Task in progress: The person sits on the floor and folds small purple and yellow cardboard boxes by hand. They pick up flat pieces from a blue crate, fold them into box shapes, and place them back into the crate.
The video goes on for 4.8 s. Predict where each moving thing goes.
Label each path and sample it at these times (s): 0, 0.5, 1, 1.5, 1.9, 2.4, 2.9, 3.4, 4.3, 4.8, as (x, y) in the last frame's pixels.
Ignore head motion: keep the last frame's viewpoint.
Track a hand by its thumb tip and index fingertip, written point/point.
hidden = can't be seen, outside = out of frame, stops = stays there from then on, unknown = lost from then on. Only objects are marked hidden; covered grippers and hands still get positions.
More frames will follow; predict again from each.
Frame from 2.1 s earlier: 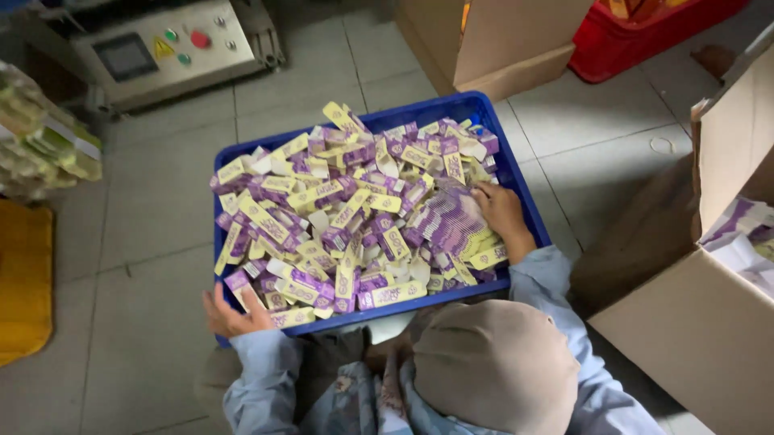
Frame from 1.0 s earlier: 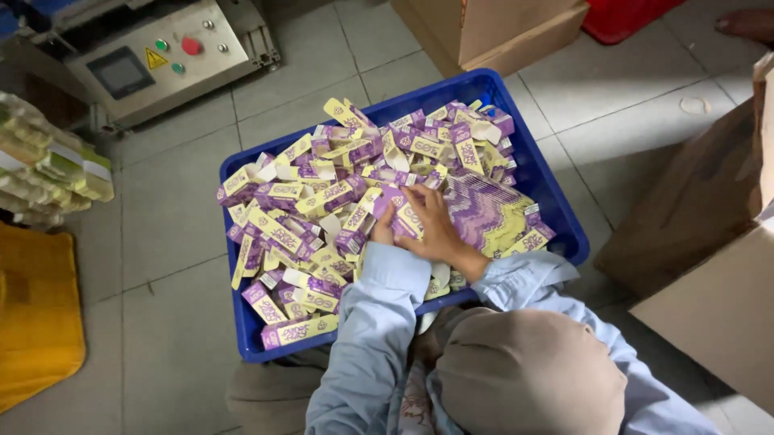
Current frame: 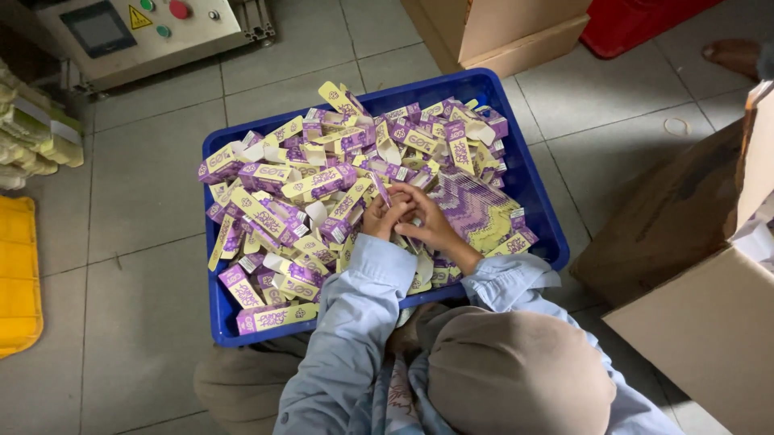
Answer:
purple and yellow cardboard box: (386, 197) (391, 197) (409, 199) (410, 184) (388, 197) (391, 201) (405, 211) (433, 199) (418, 212) (415, 209)
left hand: (405, 205)/(400, 193) (405, 200)/(397, 200) (421, 218)/(402, 191) (408, 205)/(388, 191) (403, 199)/(388, 198) (399, 200)/(385, 195) (395, 194)/(395, 180) (438, 228)/(416, 194) (427, 228)/(400, 182) (431, 231)/(406, 183)
right hand: (391, 231)/(392, 185) (394, 227)/(398, 181) (408, 199)/(410, 184) (431, 190)/(434, 178) (429, 198)/(433, 176) (434, 193)/(426, 182) (406, 231)/(395, 211) (421, 206)/(437, 185) (422, 200)/(421, 179) (421, 204)/(435, 179)

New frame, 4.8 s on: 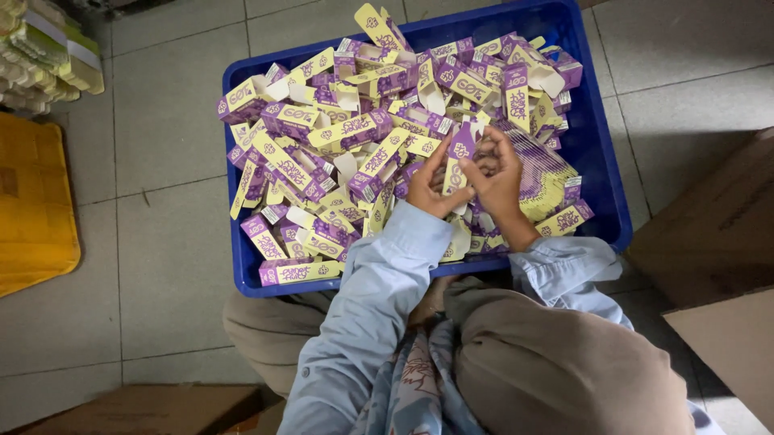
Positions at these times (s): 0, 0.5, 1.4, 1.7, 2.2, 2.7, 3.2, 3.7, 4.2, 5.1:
purple and yellow cardboard box: (460, 163) (457, 174) (468, 173) (466, 172) (464, 172) (462, 175) stops
left hand: (477, 191)/(452, 132) (447, 160)/(466, 152) (486, 199)/(464, 136) (477, 200)/(456, 132) (477, 199)/(449, 146) (475, 196)/(448, 146) (475, 194)/(461, 154) (476, 191)/(464, 161) (465, 198)/(446, 158) (464, 191)/(464, 154)
right hand: (466, 158)/(487, 129) (475, 154)/(489, 120) (462, 168)/(468, 140) (456, 173)/(476, 144) (455, 171)/(481, 154) (460, 171)/(467, 156) (463, 172)/(502, 134) (457, 177)/(466, 166) (453, 181)/(459, 166) (472, 167)/(472, 156)

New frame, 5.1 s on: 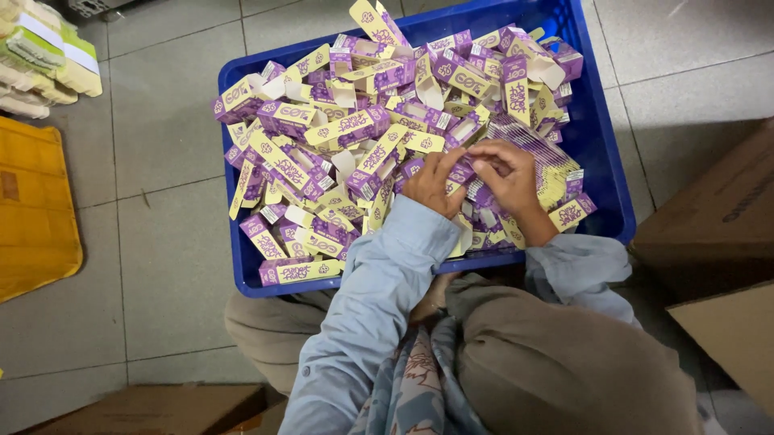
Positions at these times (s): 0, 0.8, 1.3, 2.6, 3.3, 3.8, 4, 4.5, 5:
purple and yellow cardboard box: (458, 175) (456, 170) (436, 174) (441, 163) (473, 160) (490, 156) stops
left hand: (463, 187)/(462, 149) (468, 176)/(455, 147) (409, 140)/(429, 143) (437, 153)/(405, 137) (437, 152)/(424, 154) (472, 169)/(452, 156) (452, 164)/(446, 152) (450, 165)/(443, 153) (443, 161)/(439, 150)
right hand: (471, 163)/(470, 151) (469, 170)/(472, 160) (471, 164)/(470, 161) (491, 157)/(489, 152) (441, 183)/(436, 171) (479, 154)/(486, 195) (484, 142)/(490, 193) (480, 147)/(483, 194) (481, 146)/(472, 196)

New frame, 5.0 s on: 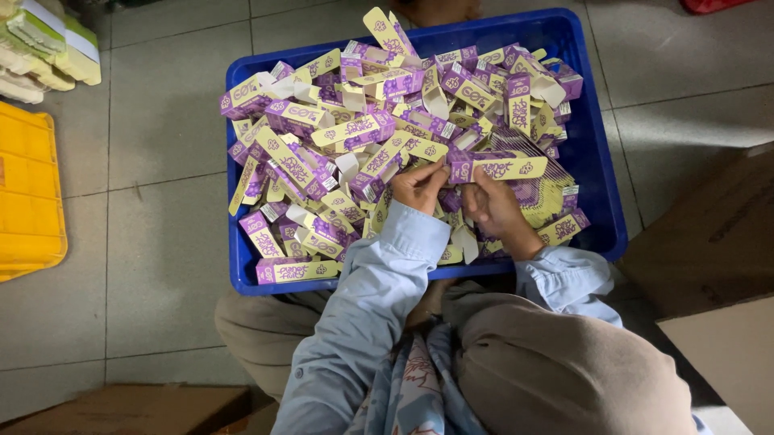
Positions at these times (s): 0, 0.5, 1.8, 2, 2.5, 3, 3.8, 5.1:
purple and yellow cardboard box: (495, 168) (492, 166) (483, 167) (485, 165) (490, 63) (453, 88) stops
purple and yellow cardboard box: hidden hidden hidden hidden hidden hidden (452, 169) (472, 169)
left hand: (448, 169)/(444, 159) (447, 170)/(443, 161) (464, 175)/(471, 152) (471, 180)/(465, 155) (429, 178)/(423, 165) (433, 177)/(428, 164) (456, 161)/(480, 148) (491, 192)/(462, 151)
right hand: (485, 157)/(474, 205) (479, 166)/(467, 204) (498, 163)/(496, 199) (498, 162)/(502, 203) (483, 112)/(500, 61) (532, 164)/(530, 161) (475, 146)/(468, 150) (463, 167)/(480, 154)

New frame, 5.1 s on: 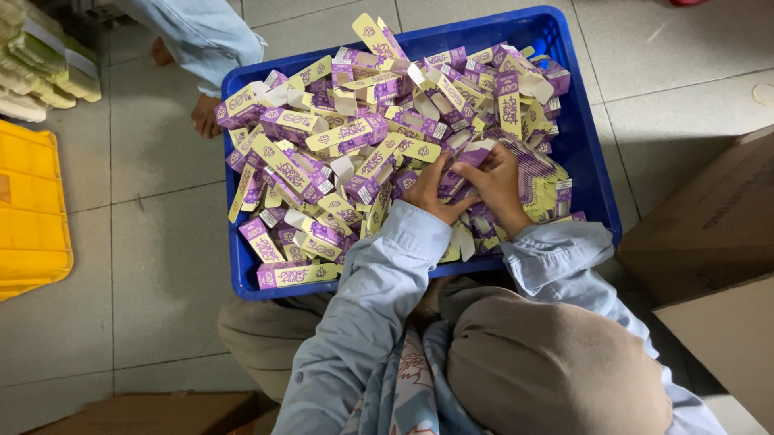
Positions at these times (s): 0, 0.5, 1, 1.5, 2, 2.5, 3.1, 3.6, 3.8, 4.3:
purple and yellow cardboard box: (463, 170) (449, 170) (445, 172) (450, 181) (446, 168) (441, 170) (440, 176) (440, 178) stops
left hand: (482, 192)/(452, 152) (468, 193)/(433, 152) (456, 175)/(434, 145) (446, 188)/(451, 184) (456, 185)/(429, 150) (462, 180)/(425, 141) (454, 197)/(430, 148) (455, 193)/(429, 156) (455, 196)/(427, 155) (452, 193)/(442, 167)
right hand: (454, 169)/(470, 155) (457, 166)/(449, 135) (449, 172)/(464, 126) (452, 171)/(454, 142) (437, 177)/(453, 131) (451, 169)/(460, 140) (444, 176)/(460, 157) (443, 179)/(440, 164) (440, 177)/(438, 168) (438, 187)/(453, 152)

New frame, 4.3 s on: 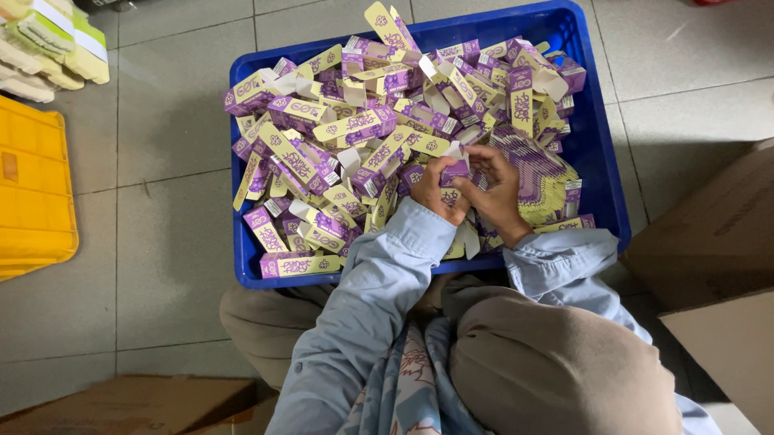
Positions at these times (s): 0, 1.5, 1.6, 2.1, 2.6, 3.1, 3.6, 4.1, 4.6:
purple and yellow cardboard box: (453, 176) (452, 178) (453, 178) (452, 178) (456, 183) (460, 185) (458, 186) (448, 179) (439, 185)
left hand: (464, 188)/(456, 161) (465, 193)/(452, 163) (465, 197)/(454, 164) (464, 190)/(441, 160) (460, 194)/(453, 165) (462, 203)/(455, 168) (461, 205)/(452, 167) (462, 188)/(453, 161) (414, 152)/(447, 163)
right hand: (450, 181)/(468, 146) (451, 180)/(459, 171) (452, 181)/(458, 172) (459, 175)/(454, 175) (463, 178)/(458, 167) (470, 179)/(464, 170) (467, 175)/(464, 179) (473, 176)/(454, 167) (440, 203)/(440, 182)

